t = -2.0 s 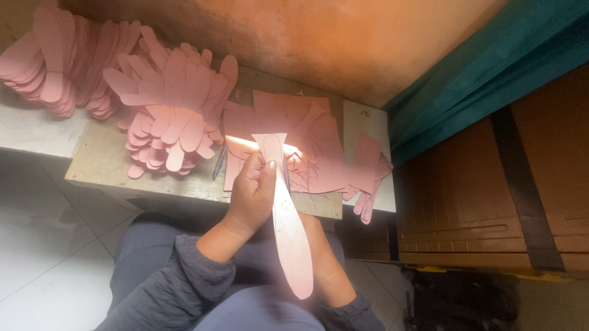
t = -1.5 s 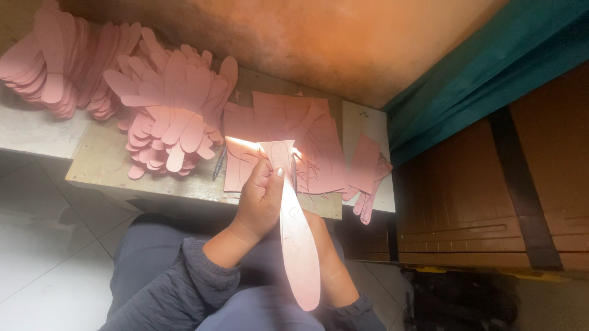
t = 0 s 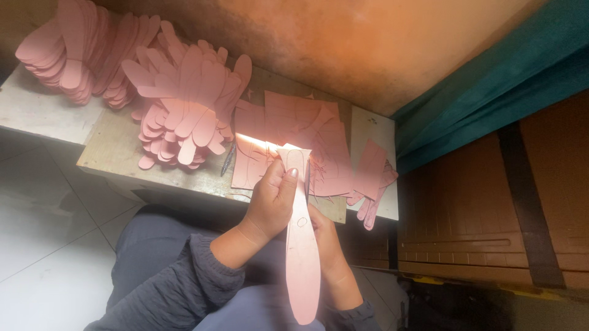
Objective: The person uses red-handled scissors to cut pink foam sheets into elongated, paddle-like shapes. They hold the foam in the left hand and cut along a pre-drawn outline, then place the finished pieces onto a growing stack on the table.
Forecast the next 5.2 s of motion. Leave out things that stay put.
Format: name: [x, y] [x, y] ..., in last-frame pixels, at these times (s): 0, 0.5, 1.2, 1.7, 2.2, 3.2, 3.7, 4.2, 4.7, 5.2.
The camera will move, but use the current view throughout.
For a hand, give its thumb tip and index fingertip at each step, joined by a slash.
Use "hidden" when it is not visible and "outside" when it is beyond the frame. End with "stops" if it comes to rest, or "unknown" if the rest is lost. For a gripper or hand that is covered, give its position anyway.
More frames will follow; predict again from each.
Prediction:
red-handled scissors: [308, 191] [306, 187] [311, 190] [317, 193] [322, 207] [319, 215] [315, 215] [315, 214] [348, 184] [353, 168]
pink paddle-shaped foam piece: [301, 234] [304, 232] [309, 238] [312, 245] [311, 249] [293, 248] [269, 249] [273, 250] [262, 241] [250, 152]
left hand: [293, 171]/[298, 168] [292, 171]/[297, 168] [298, 177]/[304, 176] [305, 182]/[315, 178] [312, 188]/[318, 193] [302, 189]/[310, 194] [303, 179]/[311, 183] [304, 181]/[306, 189] [310, 196]/[304, 201] [299, 193]/[305, 182]
right hand: [289, 222]/[287, 205] [289, 222]/[288, 212] [294, 218]/[291, 204] [297, 214]/[295, 207] [305, 213]/[306, 202] [310, 221]/[308, 213] [300, 222]/[301, 200] [302, 224]/[300, 198] [323, 184]/[329, 171] [324, 163]/[340, 149]

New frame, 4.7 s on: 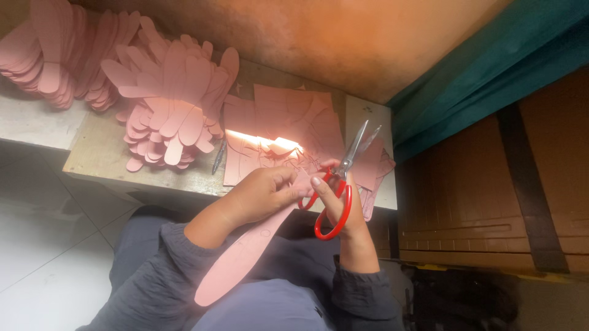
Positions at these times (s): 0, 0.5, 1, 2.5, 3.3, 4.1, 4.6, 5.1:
red-handled scissors: [341, 177] [346, 160] [328, 172] [300, 202] [300, 205] stops
pink paddle-shaped foam piece: [256, 239] [239, 149] [231, 111] [205, 149] [205, 138] [217, 128] [234, 109] [245, 109]
left hand: [303, 191]/[297, 196] [293, 189]/[299, 176] [279, 160]/[286, 154] [284, 166]/[287, 163] [280, 170]/[284, 161] [281, 176]/[285, 164] [281, 172]/[287, 162] [287, 178]/[293, 175]
right hand: [316, 178]/[321, 164] [316, 156]/[332, 141] [297, 177]/[313, 161] [281, 208]/[285, 189] [292, 213]/[290, 204] [287, 218]/[286, 205] [285, 214]/[284, 202] [284, 214]/[283, 194]

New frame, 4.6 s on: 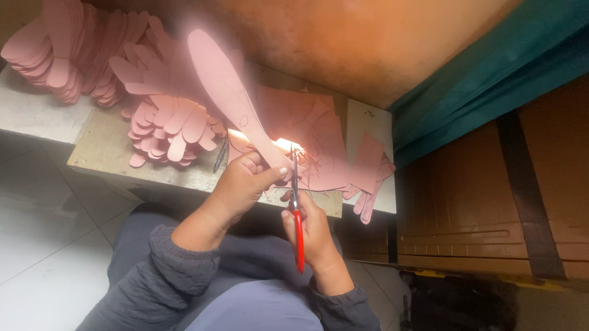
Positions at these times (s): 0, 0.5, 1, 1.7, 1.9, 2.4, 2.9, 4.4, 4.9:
red-handled scissors: [296, 208] [299, 208] [296, 212] [293, 212] [292, 213] [295, 212] [294, 208] [302, 208] [305, 195]
pink paddle-shaped foam piece: [237, 108] [249, 108] [253, 105] [268, 112] [267, 114] [278, 123] [277, 126] [264, 226] [277, 236]
left hand: [282, 171]/[288, 161] [288, 177]/[294, 174] [281, 178]/[286, 177] [283, 182]/[288, 181] [278, 183]/[284, 182] [285, 190]/[293, 191] [285, 194]/[291, 194] [278, 169]/[281, 161] [287, 163]/[288, 161]
right hand: [285, 213]/[284, 201] [284, 213]/[283, 193] [286, 219]/[282, 209] [283, 220]/[279, 209] [283, 221]/[279, 214] [284, 218]/[277, 202] [285, 213]/[278, 201] [286, 221]/[287, 192] [289, 204]/[286, 189]

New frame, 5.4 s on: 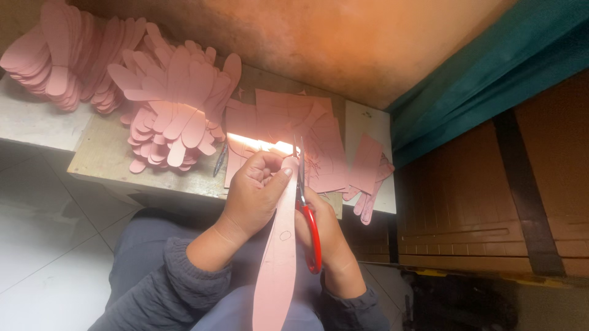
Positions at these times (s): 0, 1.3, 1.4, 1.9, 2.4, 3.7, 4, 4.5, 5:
red-handled scissors: [305, 202] [305, 211] [304, 211] [305, 212] [306, 213] [309, 196] [344, 190] [312, 214] [283, 230]
pink paddle-shaped foam piece: [281, 242] [247, 251] [250, 251] [250, 251] [246, 253] [212, 253] [257, 157] [252, 162] [259, 173]
left hand: [289, 170]/[290, 166] [288, 177]/[287, 180] [288, 178]/[287, 180] [288, 180]/[288, 181] [287, 181]/[287, 182] [287, 213]/[284, 208] [279, 195]/[289, 179] [244, 143]/[252, 140] [251, 153]/[254, 133]
right hand: [288, 208]/[283, 192] [293, 223]/[288, 208] [293, 225]/[287, 209] [292, 226]/[286, 211] [295, 223]/[288, 214] [295, 213]/[291, 199] [318, 191]/[328, 175] [289, 228]/[296, 195] [266, 250]/[261, 226]

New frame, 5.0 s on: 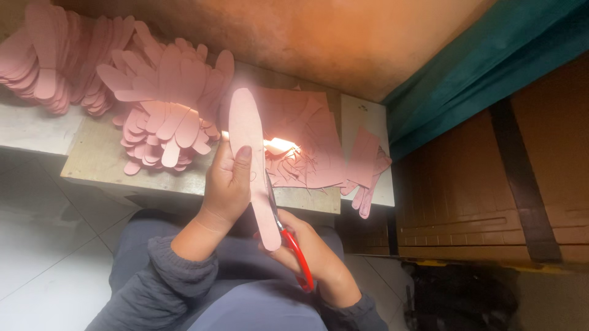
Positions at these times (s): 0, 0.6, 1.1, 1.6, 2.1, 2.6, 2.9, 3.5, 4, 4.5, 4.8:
red-handled scissors: [281, 226] [282, 226] [286, 223] [285, 226] [285, 228] [295, 230] stops
pink paddle-shaped foam piece: [255, 170] [257, 170] [261, 171] [260, 172] [259, 173] [270, 177] [266, 176] [266, 177] [272, 184] [278, 188] [278, 187]
left hand: [246, 151]/[248, 130] [248, 158]/[248, 133] [252, 159]/[261, 158] [251, 161]/[255, 159] [251, 162]/[255, 162] [263, 168]/[263, 164] [259, 168]/[261, 165] [261, 170]/[264, 163] [265, 174]/[269, 171] [271, 178]/[275, 176] [271, 177]/[274, 180]
right hand: [264, 247]/[259, 223] [266, 234]/[259, 229] [271, 232]/[262, 233] [273, 234]/[265, 231] [269, 233]/[264, 235] [277, 235]/[273, 231] [280, 234]/[273, 236] [275, 235]/[269, 231] [276, 227]/[267, 226] [275, 227]/[267, 211] [275, 220]/[270, 222]

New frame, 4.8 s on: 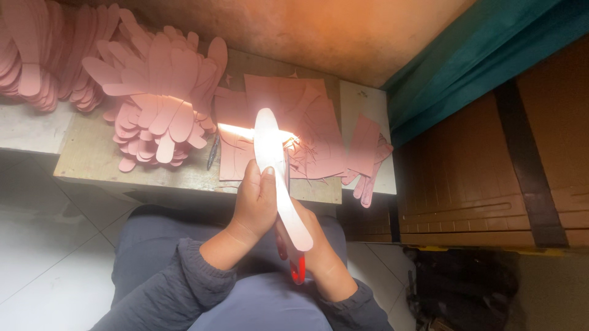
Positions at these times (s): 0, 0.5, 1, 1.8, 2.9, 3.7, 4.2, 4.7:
red-handled scissors: [293, 225] [294, 225] [296, 225] [298, 223] [287, 206] [330, 169] [322, 172] [323, 171]
pink paddle-shaped foam piece: [278, 180] [272, 187] [277, 196] [282, 193] [279, 187] [180, 133] [157, 112] [157, 112]
left hand: [271, 170]/[274, 172] [256, 158]/[264, 148] [258, 167]/[262, 152] [264, 165]/[268, 153] [262, 161]/[266, 140] [171, 99]/[160, 81] [265, 132]/[259, 121] [257, 125]/[259, 117]
right hand: [275, 214]/[271, 216] [285, 227]/[269, 215] [279, 219]/[269, 220] [289, 222]/[275, 212] [275, 192]/[271, 204] [314, 171]/[315, 161] [309, 175]/[307, 164] [311, 174]/[307, 163]

